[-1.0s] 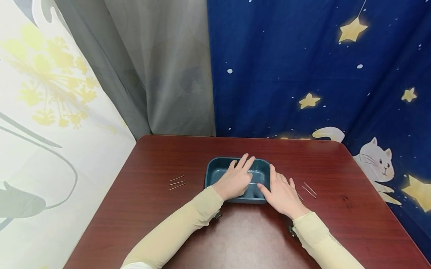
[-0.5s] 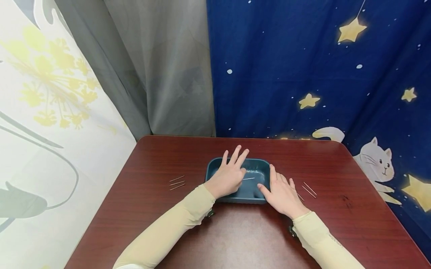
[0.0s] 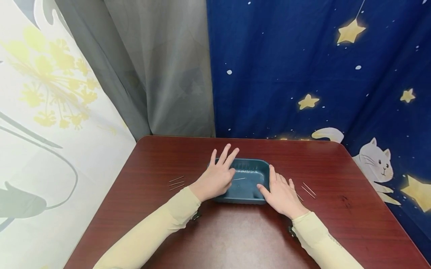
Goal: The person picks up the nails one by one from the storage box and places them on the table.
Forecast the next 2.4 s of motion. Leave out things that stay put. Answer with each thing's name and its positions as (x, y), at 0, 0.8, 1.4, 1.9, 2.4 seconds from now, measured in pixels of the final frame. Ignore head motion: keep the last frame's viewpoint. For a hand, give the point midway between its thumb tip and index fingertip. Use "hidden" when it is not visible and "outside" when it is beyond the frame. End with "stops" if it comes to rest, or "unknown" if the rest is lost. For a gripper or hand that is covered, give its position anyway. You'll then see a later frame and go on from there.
thin silver nail: (239, 179) (209, 178) (190, 188) (181, 194) (179, 191)
left hand: (228, 178) (195, 181) (176, 192) (168, 198) (167, 195)

